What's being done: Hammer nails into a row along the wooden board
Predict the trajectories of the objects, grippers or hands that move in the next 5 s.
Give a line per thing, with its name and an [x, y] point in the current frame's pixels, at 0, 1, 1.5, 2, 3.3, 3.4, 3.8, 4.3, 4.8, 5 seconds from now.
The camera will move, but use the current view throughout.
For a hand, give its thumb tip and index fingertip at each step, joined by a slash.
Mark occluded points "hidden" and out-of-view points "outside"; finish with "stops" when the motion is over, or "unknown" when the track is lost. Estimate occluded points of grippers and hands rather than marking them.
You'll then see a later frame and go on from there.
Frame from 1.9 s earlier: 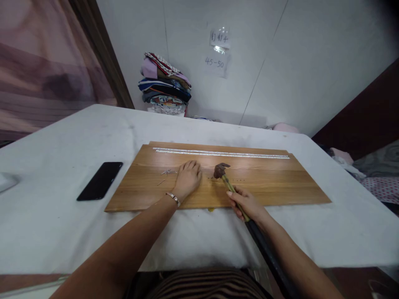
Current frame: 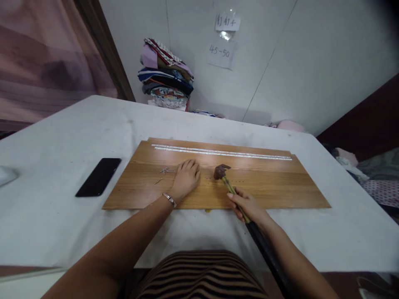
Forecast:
left hand: [198, 171]/[200, 167] [198, 172]/[200, 167] [203, 173]/[201, 167] [207, 177]/[201, 166] [202, 174]/[201, 167] [202, 173]/[201, 167] stops

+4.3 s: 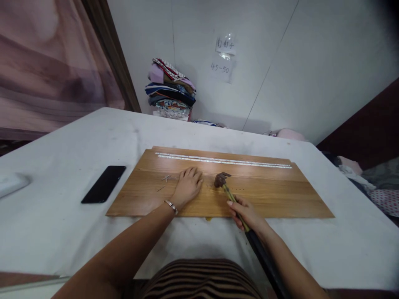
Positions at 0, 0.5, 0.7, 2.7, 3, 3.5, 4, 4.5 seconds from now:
claw hammer with yellow and black handle: [248, 231] [250, 231] [249, 232] [202, 183] [178, 206] [152, 232] [171, 227] [179, 220]
right hand: [226, 200]/[232, 206] [226, 201]/[233, 206] [226, 202]/[232, 207] [210, 159]/[212, 160] [200, 178]/[194, 179] [213, 201]/[208, 191] [255, 177]/[256, 173] [255, 177]/[255, 175]

